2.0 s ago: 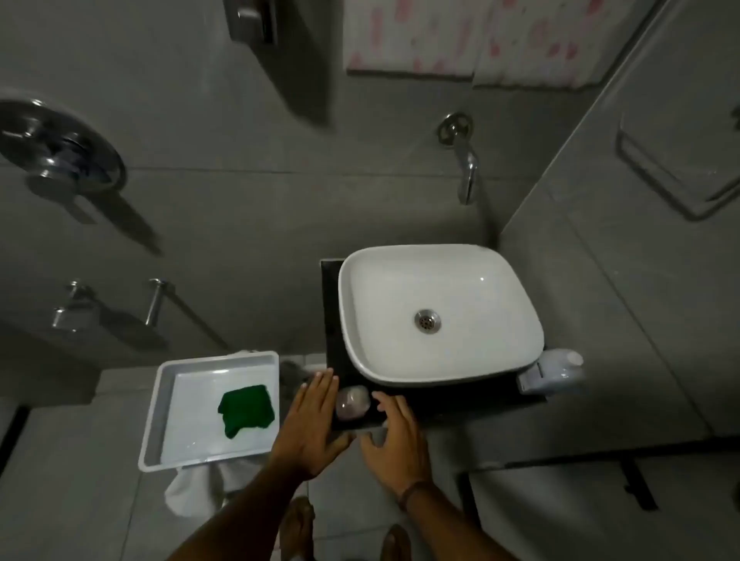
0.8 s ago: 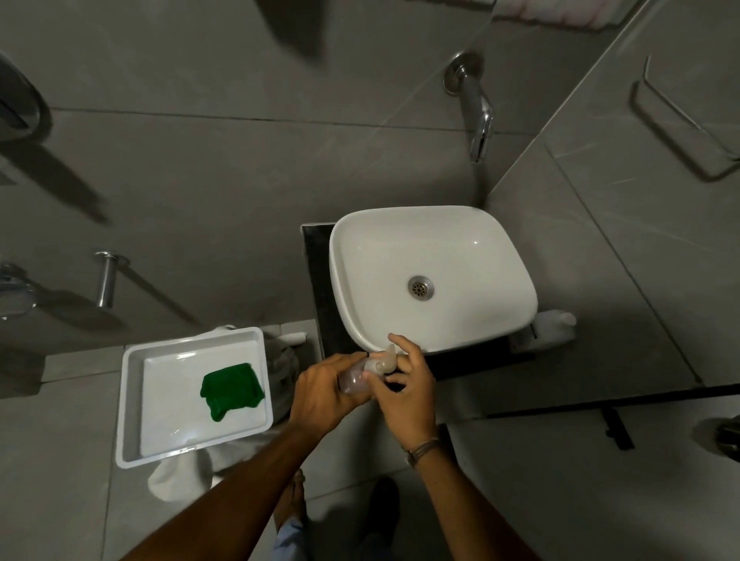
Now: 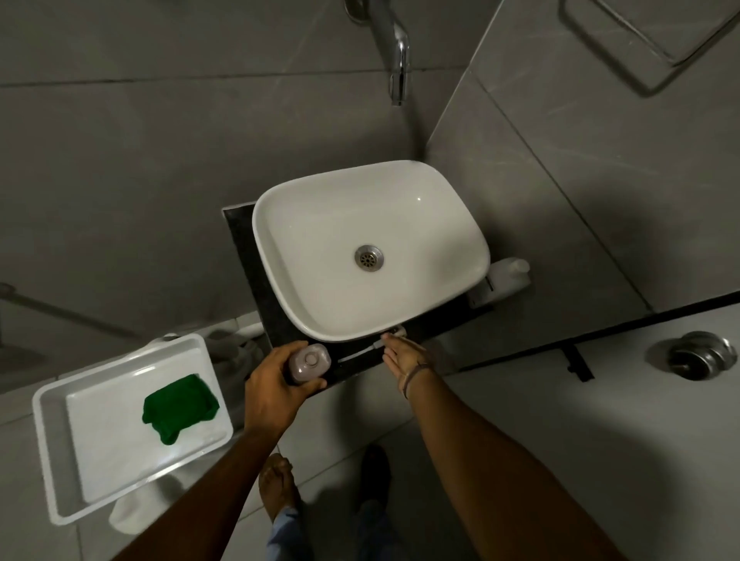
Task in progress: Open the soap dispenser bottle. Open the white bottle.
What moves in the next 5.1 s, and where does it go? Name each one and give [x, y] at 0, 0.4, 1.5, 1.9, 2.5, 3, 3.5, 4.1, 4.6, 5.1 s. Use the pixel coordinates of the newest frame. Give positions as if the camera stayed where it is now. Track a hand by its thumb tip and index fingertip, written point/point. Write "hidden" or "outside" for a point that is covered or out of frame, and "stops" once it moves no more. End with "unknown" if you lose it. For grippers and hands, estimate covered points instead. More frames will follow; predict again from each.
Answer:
white refill bottle: [499, 281] [499, 281] [520, 279] [545, 294] [533, 318] [523, 325] [503, 320] [504, 313] [482, 335] [472, 337]
small white bottle cap: [521, 266] [521, 266] [526, 273] [539, 282] [573, 304] [559, 310] [540, 306] [534, 293] [484, 303] [467, 300]
left hand: [327, 386]/[306, 347] [327, 392]/[293, 339] [525, 293]/[502, 265] [571, 312]/[536, 277] [562, 341]/[538, 306] [546, 344]/[529, 313] [525, 336]/[504, 300] [533, 330]/[514, 292] [506, 357]/[489, 311] [495, 360]/[479, 314]
right hand: [381, 339]/[382, 340] [384, 336]/[385, 341] [537, 284]/[549, 273] [559, 277]/[570, 282] [569, 322]/[559, 269] [556, 322]/[544, 286] [537, 329]/[537, 284] [533, 303]/[525, 275] [486, 312]/[488, 311] [484, 328]/[490, 295]

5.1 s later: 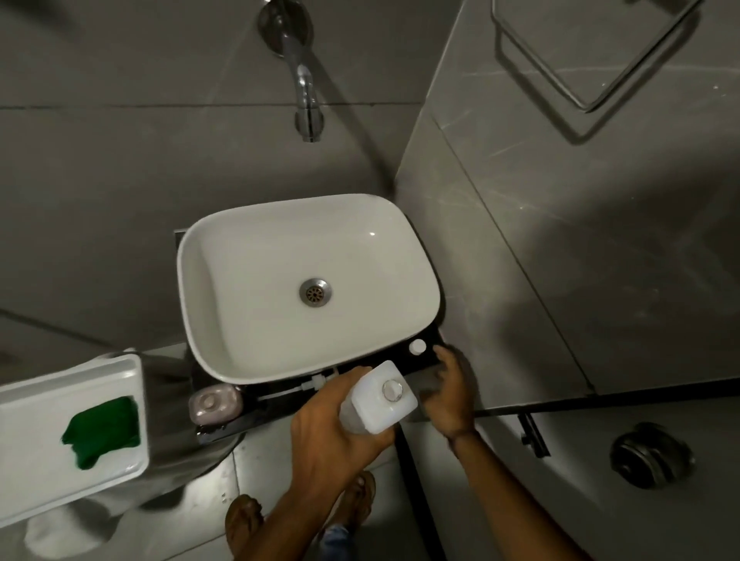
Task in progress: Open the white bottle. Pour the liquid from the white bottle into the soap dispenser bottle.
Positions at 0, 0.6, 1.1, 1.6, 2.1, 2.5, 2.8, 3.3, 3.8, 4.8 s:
clear pink soap dispenser bottle: [215, 405] [215, 405] [193, 409] outside outside outside outside outside outside outside
white refill bottle: [377, 399] [291, 432] [198, 403] outside hidden hidden hidden hidden hidden hidden
left hand: [396, 431]/[378, 375] [212, 459]/[154, 400] [196, 429]/[176, 389] outside unknown
right hand: [420, 384]/[432, 347] [254, 477]/[291, 414] [154, 437]/[219, 348] unknown

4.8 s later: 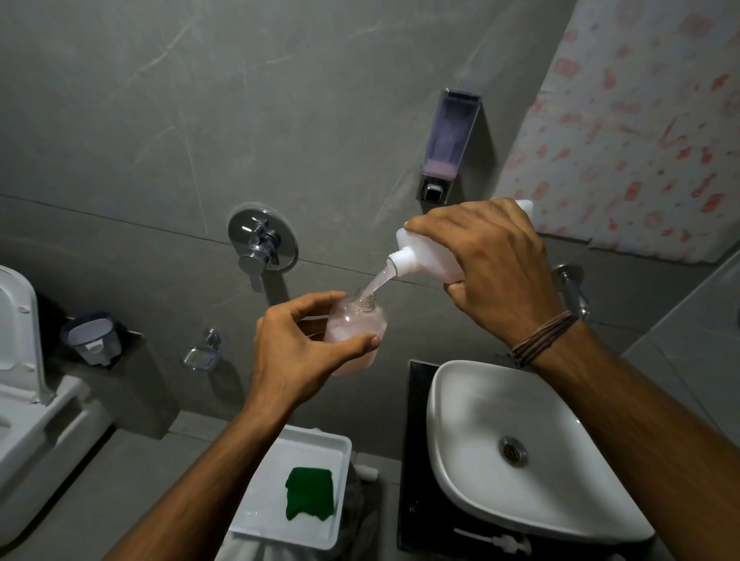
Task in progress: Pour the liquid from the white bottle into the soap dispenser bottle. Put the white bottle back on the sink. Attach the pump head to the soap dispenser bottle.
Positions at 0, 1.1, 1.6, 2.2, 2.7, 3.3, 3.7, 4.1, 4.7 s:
clear pink soap dispenser bottle: [355, 333] [360, 329] [362, 327] [380, 338] [436, 499] [446, 519] [451, 518] [437, 511] [409, 480]
pump head with dip tube: [503, 541] [503, 541] [503, 541] [503, 541] [503, 541] [503, 541] [503, 541] [508, 540] [547, 476]
white refill bottle: [438, 254] [440, 252] [439, 252] [441, 297] outside outside stops
left hand: [375, 339]/[346, 292] [378, 336]/[351, 290] [378, 334]/[353, 288] [394, 357]/[373, 308] outside/[447, 483] outside/[453, 501] outside/[455, 501] [444, 558]/[442, 494] [425, 501]/[411, 452]
right hand: [437, 277]/[420, 225] [438, 272]/[423, 224] [437, 271]/[423, 225] [432, 324]/[441, 265] outside [584, 559]/outside outside [509, 529]/[504, 540] [530, 475]/[528, 460]

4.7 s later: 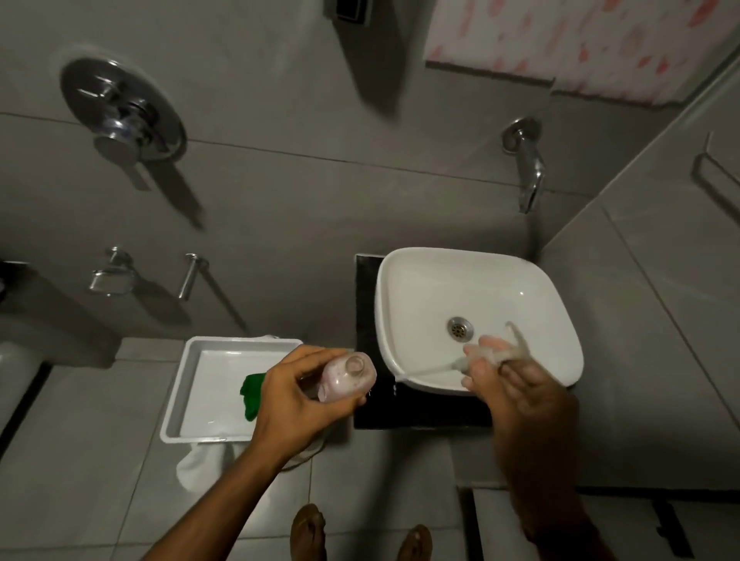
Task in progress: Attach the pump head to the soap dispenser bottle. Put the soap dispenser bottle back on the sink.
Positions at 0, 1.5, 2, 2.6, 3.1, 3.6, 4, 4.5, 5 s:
clear pink soap dispenser bottle: [347, 379] [327, 372] [331, 376] [323, 376] [336, 379] [366, 389] [380, 406] [381, 392] [382, 393]
pump head with dip tube: [491, 357] [356, 346] [347, 345] [344, 356] [349, 364] [380, 376] [386, 400] [386, 387] [387, 390]
left hand: [365, 398]/[348, 351] [347, 385]/[332, 339] [347, 394]/[331, 345] [345, 394]/[327, 343] [354, 396]/[344, 347] [382, 411]/[375, 358] [391, 423]/[381, 382] [386, 415]/[380, 376] [489, 475]/[483, 440]
right hand: [473, 359]/[471, 343] [329, 366]/[350, 335] [328, 391]/[354, 318] [333, 374]/[354, 303] [339, 382]/[354, 335] [384, 415]/[397, 339] [384, 427]/[391, 397] [386, 413]/[393, 387] [490, 488]/[494, 464]

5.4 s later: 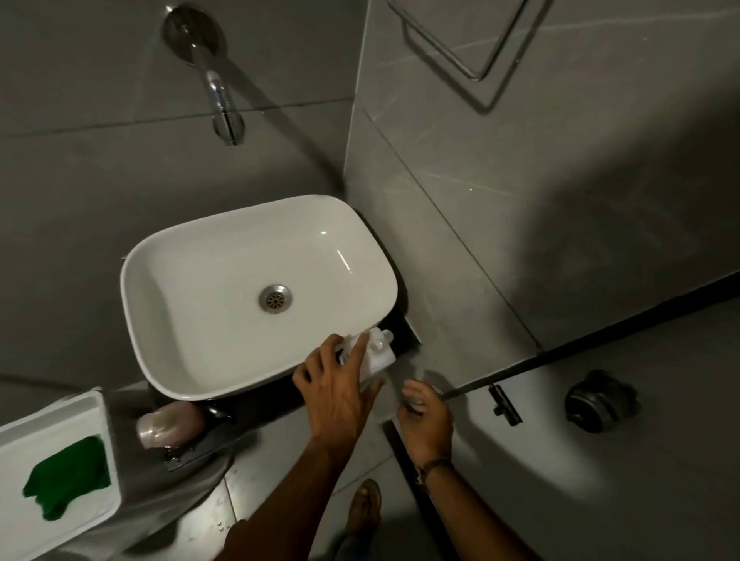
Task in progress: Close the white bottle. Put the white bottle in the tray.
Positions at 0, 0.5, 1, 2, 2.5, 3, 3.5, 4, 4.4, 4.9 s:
white refill bottle: [369, 354] [379, 377] [367, 355] [313, 327] [315, 323] [303, 331] outside outside outside outside
small white bottle cap: hidden [388, 336] [409, 322] [347, 319] [302, 317] [292, 317] outside outside outside outside
left hand: [383, 389]/[360, 339] [387, 406]/[368, 364] [392, 389]/[357, 328] [319, 371]/[276, 295] [331, 377]/[286, 287] [318, 384]/[260, 299] outside outside outside outside
right hand: [401, 411]/[402, 387] [388, 339]/[385, 339] [410, 338]/[392, 304] [236, 337]/[244, 253] [267, 349]/[288, 285] [337, 346]/[315, 273] outside outside outside [31, 514]/[13, 469]

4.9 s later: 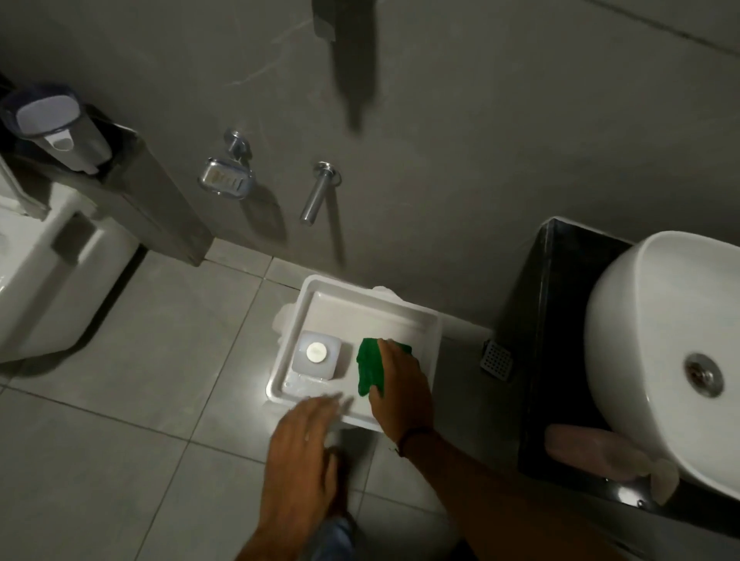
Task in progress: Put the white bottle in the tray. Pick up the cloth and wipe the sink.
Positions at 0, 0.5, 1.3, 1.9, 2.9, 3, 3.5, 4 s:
green cloth: [379, 364] [383, 364] outside outside [707, 518] [692, 515] [678, 502] [690, 503]
left hand: [339, 430]/[332, 402] [365, 461]/[357, 395] outside outside outside outside outside outside
right hand: [375, 389]/[383, 341] [373, 375]/[370, 342] outside outside [687, 532]/[711, 501] [674, 546]/[701, 509] [673, 529]/[681, 491] [715, 534]/[710, 496]

